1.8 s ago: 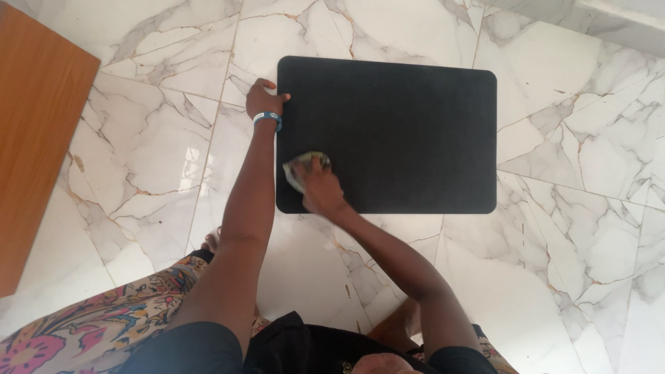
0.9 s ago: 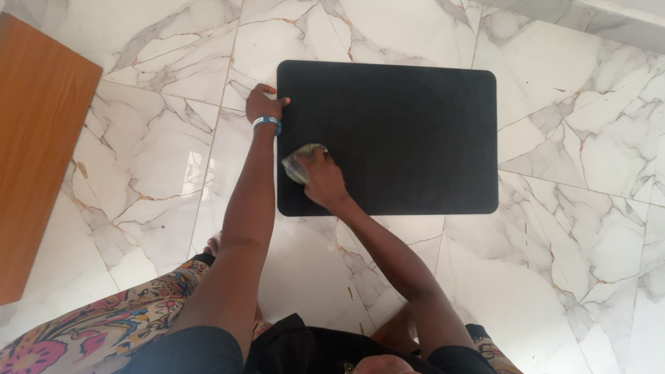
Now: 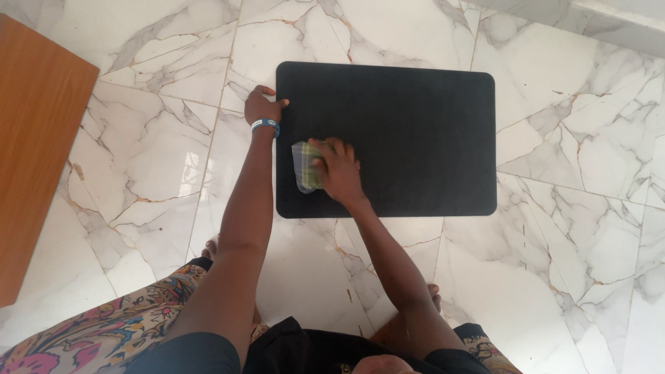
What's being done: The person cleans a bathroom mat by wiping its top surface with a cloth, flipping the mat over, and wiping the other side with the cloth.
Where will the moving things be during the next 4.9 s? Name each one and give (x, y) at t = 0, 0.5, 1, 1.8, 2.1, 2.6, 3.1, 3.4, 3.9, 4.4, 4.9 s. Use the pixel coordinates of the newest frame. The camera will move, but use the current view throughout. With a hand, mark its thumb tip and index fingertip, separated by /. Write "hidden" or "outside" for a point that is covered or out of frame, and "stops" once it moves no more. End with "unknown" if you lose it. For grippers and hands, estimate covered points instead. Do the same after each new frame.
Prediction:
green and grey cloth: (310, 165) (303, 172) (322, 157) (310, 211) (342, 150) (335, 114) (346, 70) (308, 109) (308, 105) (309, 95) (296, 121)
left hand: (287, 102)/(271, 96) (288, 100)/(272, 94) (286, 100)/(271, 93) (288, 100)/(273, 93) (287, 99)/(272, 93) (284, 100)/(276, 94) (274, 94)/(279, 89) (273, 93)/(279, 89) (273, 95)/(278, 89) (275, 96)/(279, 90) (280, 102)/(280, 90)
right hand: (313, 162)/(311, 137) (316, 193)/(293, 176) (329, 169)/(312, 161) (328, 214)/(306, 209) (345, 167)/(329, 154) (340, 123)/(329, 109) (343, 82)/(335, 71) (320, 117)/(303, 117) (320, 115)/(300, 110) (318, 108)/(303, 100) (300, 139)/(291, 137)

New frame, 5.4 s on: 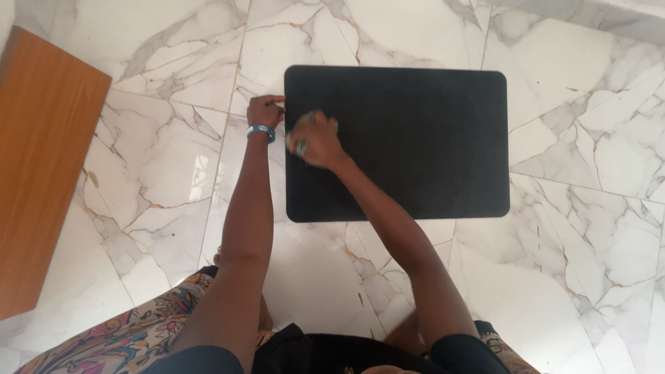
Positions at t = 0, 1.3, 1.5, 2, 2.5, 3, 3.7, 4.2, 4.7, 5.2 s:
green and grey cloth: (302, 137) (315, 243) (342, 181) (350, 157) (354, 175) (354, 202) (341, 207) (358, 184) (348, 173) (338, 173)
left hand: (279, 109)/(285, 99) (279, 109)/(285, 99) (291, 112)/(287, 101) (315, 116)/(308, 98) (334, 132)/(308, 99) (331, 157)/(308, 97) (333, 146)/(306, 94) (335, 147)/(306, 97) (334, 149)/(306, 98) (317, 123)/(308, 93)
right hand: (303, 152)/(295, 150) (329, 229)/(302, 239) (359, 184)/(336, 172) (342, 176)/(344, 153) (355, 194)/(347, 169) (362, 210)/(348, 198) (345, 218)/(335, 207) (361, 186)/(355, 174) (353, 178)/(347, 164) (337, 181)/(333, 161)

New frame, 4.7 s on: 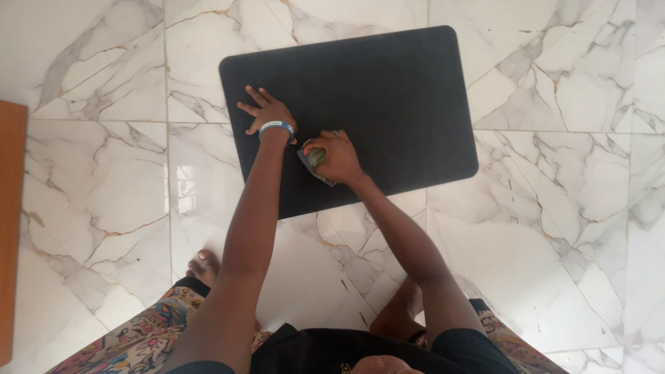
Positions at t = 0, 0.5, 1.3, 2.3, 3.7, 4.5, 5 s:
green and grey cloth: (315, 160) (305, 162) (285, 154) (267, 139) (284, 75) (294, 155) (321, 145)
left hand: (298, 138)/(258, 90) (275, 114)/(259, 84) (252, 108)/(247, 86) (235, 106)/(242, 92) (244, 105)/(207, 80) (264, 106)/(241, 70) (289, 109)/(238, 67)
right hand: (321, 164)/(312, 151) (306, 171)/(297, 151) (285, 163)/(278, 141) (270, 147)/(257, 128) (286, 80)/(285, 52) (303, 167)/(284, 142) (324, 153)/(314, 129)

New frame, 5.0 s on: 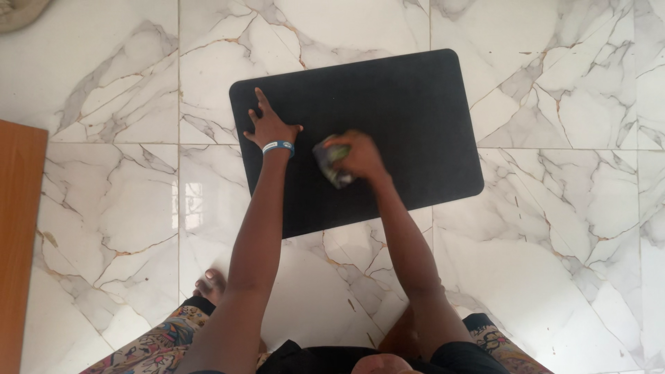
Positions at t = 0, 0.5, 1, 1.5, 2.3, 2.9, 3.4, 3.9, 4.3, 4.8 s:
green and grey cloth: (335, 162) (342, 136) (352, 124) (324, 121) (325, 84) (340, 96) (372, 98) (364, 125) (322, 76) (339, 200)
left hand: (303, 127)/(256, 89) (304, 133)/(267, 103) (314, 134)/(272, 103) (303, 133)/(302, 103) (321, 140)/(300, 101) (323, 136)/(290, 95) (324, 135)/(291, 94) (322, 133)/(289, 94) (301, 117)/(284, 93) (285, 129)/(288, 103)
right hand: (338, 169)/(328, 146) (338, 139)/(342, 115) (349, 128)/(357, 106) (322, 127)/(320, 102) (322, 91)/(332, 61) (339, 103)/(342, 76) (361, 107)/(371, 80) (360, 128)/(369, 106) (331, 83)/(325, 55) (353, 204)/(328, 195)

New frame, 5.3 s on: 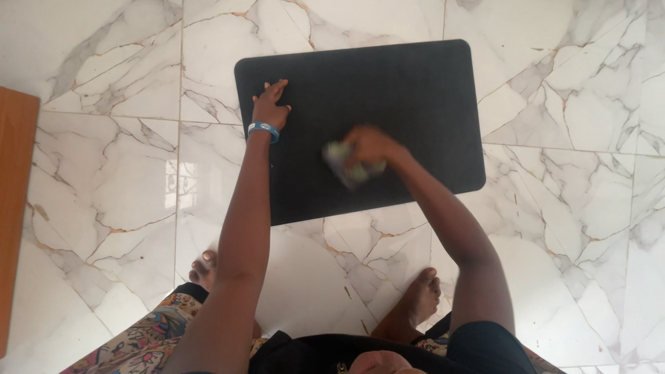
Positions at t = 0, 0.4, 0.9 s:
green and grey cloth: (350, 164) (357, 102) (354, 184)
right hand: (350, 168)/(347, 153) (350, 99)/(353, 92) (357, 188)/(350, 177)

